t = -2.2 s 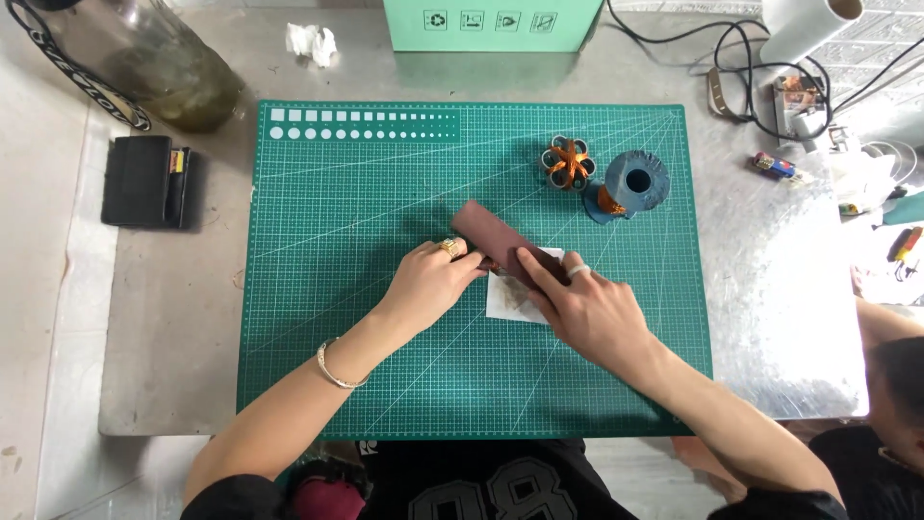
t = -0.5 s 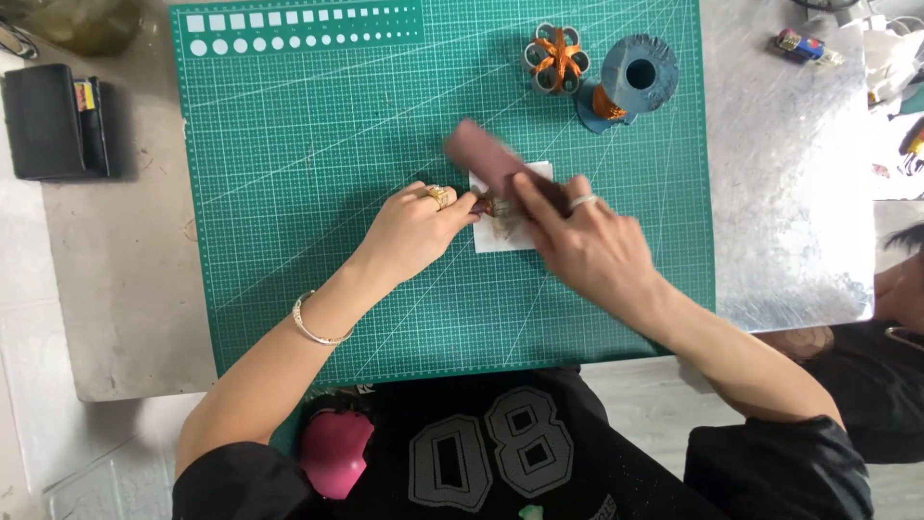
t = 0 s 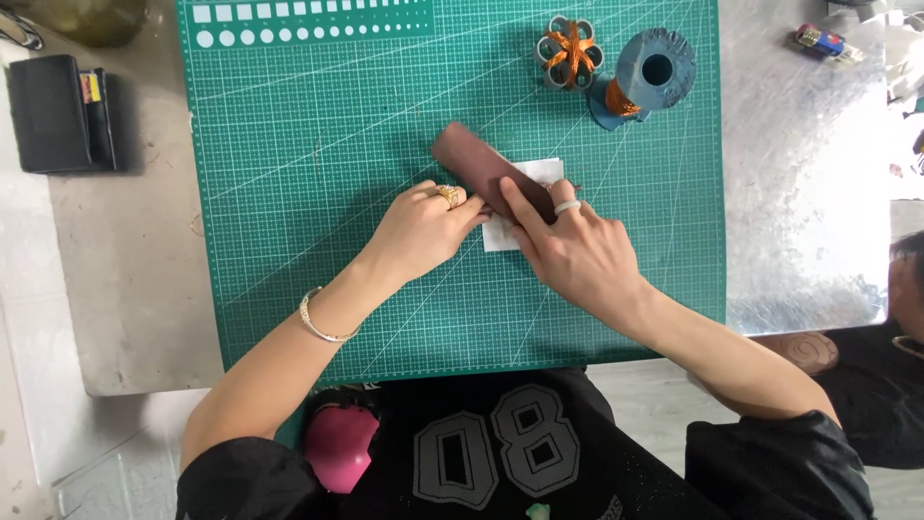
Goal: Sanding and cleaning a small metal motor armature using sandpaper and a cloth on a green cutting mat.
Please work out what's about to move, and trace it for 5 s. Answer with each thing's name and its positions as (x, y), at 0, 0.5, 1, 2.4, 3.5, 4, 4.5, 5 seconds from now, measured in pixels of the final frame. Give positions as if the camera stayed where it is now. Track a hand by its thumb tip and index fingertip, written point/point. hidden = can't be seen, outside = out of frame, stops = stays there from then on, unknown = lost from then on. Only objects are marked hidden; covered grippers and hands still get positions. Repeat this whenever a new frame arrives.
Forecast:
reddish-brown sanding block: (517, 191) (572, 166) (575, 164) (588, 145) (648, 195) stops
metal motor armature: (517, 198) (524, 191) (529, 196) (521, 196) (523, 226) (528, 210) (524, 207) (519, 208)
left hand: (484, 215)/(481, 202) (489, 206)/(481, 197) (490, 207)/(471, 209) (485, 202)/(462, 209) (482, 217)/(459, 224) (479, 211)/(474, 206) (476, 203)/(469, 198) (472, 203)/(467, 198)
right hand: (517, 229)/(505, 188) (587, 210)/(578, 160) (594, 213)/(585, 162) (604, 203)/(612, 141) (565, 244)/(563, 224) (578, 218)/(574, 202) (582, 213)/(577, 197) (568, 222)/(566, 204)

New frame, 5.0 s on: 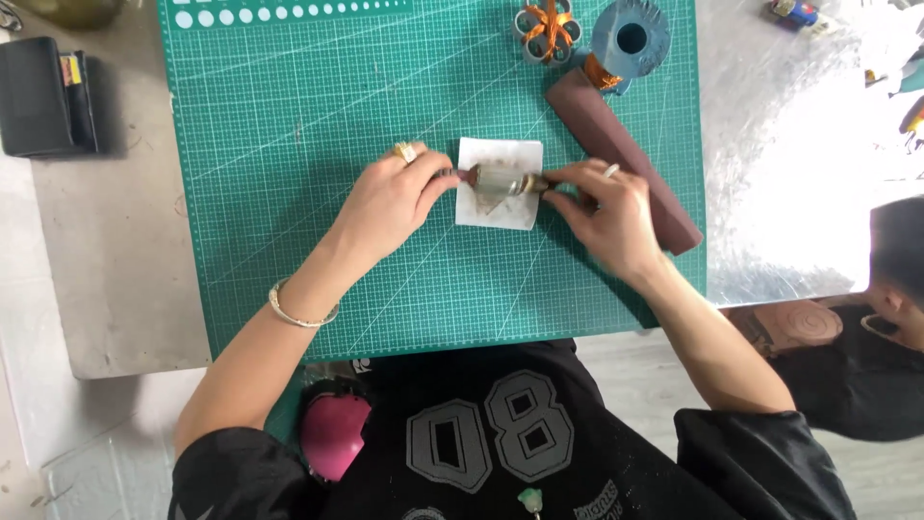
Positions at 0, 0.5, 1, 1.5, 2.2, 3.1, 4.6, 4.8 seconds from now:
metal motor armature: (500, 181) (494, 201) (480, 206) (479, 203) (494, 204) (548, 125) stops
white folded cloth: (500, 183) (500, 183) (500, 183) (500, 183) (500, 183) (466, 197) stops
left hand: (453, 177)/(448, 173) (450, 201)/(447, 199) (434, 198)/(430, 198) (427, 196)/(425, 188) (434, 173)/(436, 196) (456, 168)/(452, 160) (428, 182)/(444, 168) (419, 191)/(443, 165)
right hand: (548, 194)/(545, 175) (543, 211)/(535, 195) (529, 226)/(521, 206) (523, 227)/(517, 203) (528, 226)/(526, 204) (537, 185)/(539, 176) (503, 195)/(504, 186) (500, 193)/(504, 153)

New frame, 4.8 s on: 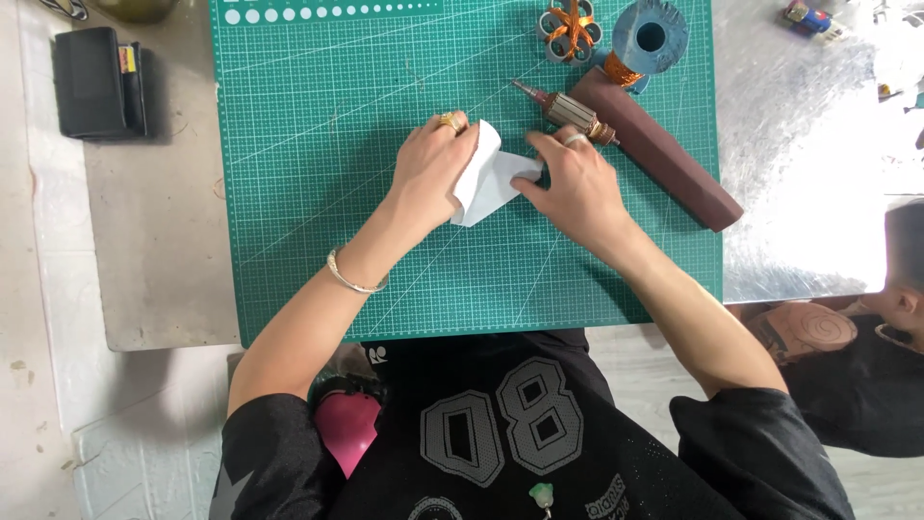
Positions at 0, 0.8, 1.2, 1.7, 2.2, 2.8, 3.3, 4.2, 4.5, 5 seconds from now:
white folded cloth: (489, 175) (484, 198) (484, 197) (479, 199) (479, 198) (482, 201) (482, 201) (503, 182) (502, 178) (515, 175)
left hand: (446, 179)/(469, 154) (464, 167)/(490, 143) (476, 153)/(491, 141) (480, 152)/(492, 142) (478, 155)/(490, 144) (476, 157)/(489, 141) (463, 162)/(482, 162) (468, 155)/(477, 153) (468, 156)/(481, 145) (491, 152)/(507, 130)
right hand: (524, 182)/(529, 145) (500, 202)/(484, 164) (508, 215)/(502, 192) (510, 207)/(499, 188) (509, 194)/(500, 190) (511, 192)/(501, 190) (512, 192)/(507, 187) (546, 193)/(525, 158) (530, 172)/(537, 134) (543, 155)/(536, 153)

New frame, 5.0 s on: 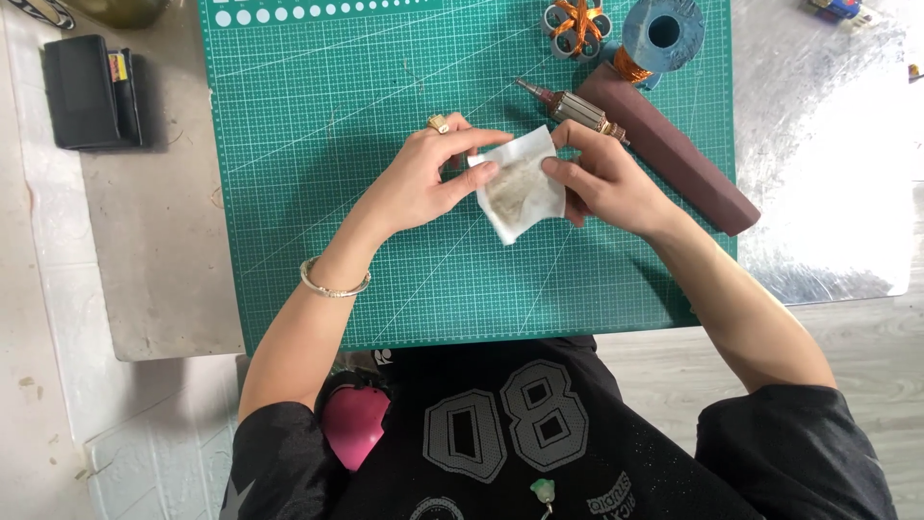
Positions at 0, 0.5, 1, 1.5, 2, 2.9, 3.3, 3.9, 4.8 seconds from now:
metal motor armature: (580, 113) (580, 113) (580, 113) (580, 113) (580, 113) (580, 113) (580, 113) (580, 113) (496, 142)
white folded cloth: (517, 185) (525, 188) (552, 186) (547, 188) (519, 175) (459, 195) (455, 198) (467, 197) (463, 169)
left hand: (490, 164)/(508, 139) (507, 225)/(537, 148) (501, 238)/(513, 189) (511, 209)/(498, 198) (483, 156)/(475, 136) (442, 169)/(466, 135) (449, 171)/(454, 137) (471, 161)/(473, 150) (441, 197)/(415, 129)
right hand: (546, 164)/(538, 161) (560, 163)/(546, 166) (577, 153)/(562, 156) (574, 157)/(559, 140) (571, 152)/(571, 148) (463, 236)/(457, 204) (484, 225)/(480, 217) (497, 212)/(499, 205) (499, 160)/(501, 126)

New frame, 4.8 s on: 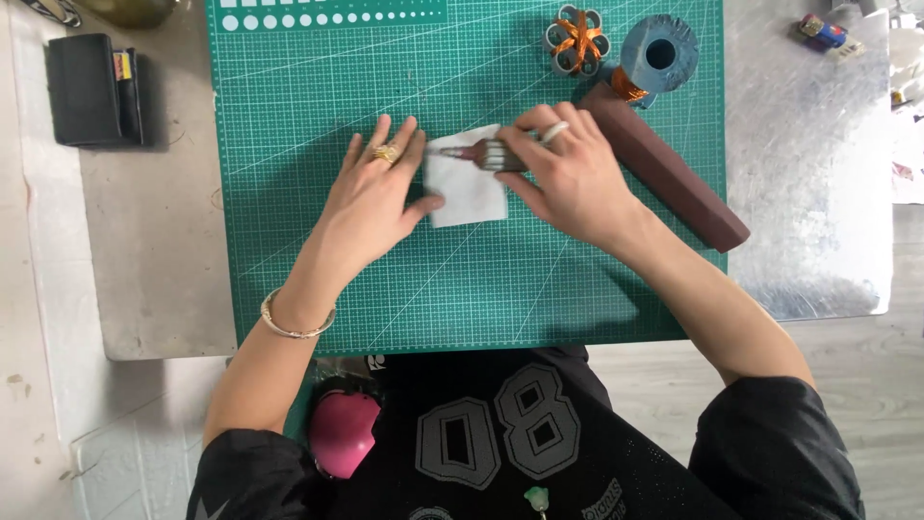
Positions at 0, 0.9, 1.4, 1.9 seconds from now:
metal motor armature: (500, 155) (547, 154) (489, 178) (479, 173)
white folded cloth: (466, 179) (503, 191) (478, 194) (478, 194)
left hand: (444, 206)/(420, 139) (519, 204)/(493, 140) (528, 288)/(485, 225) (528, 289)/(485, 225)
right hand: (502, 173)/(505, 140) (537, 180)/(544, 133) (489, 197)/(485, 164) (476, 191)/(471, 150)

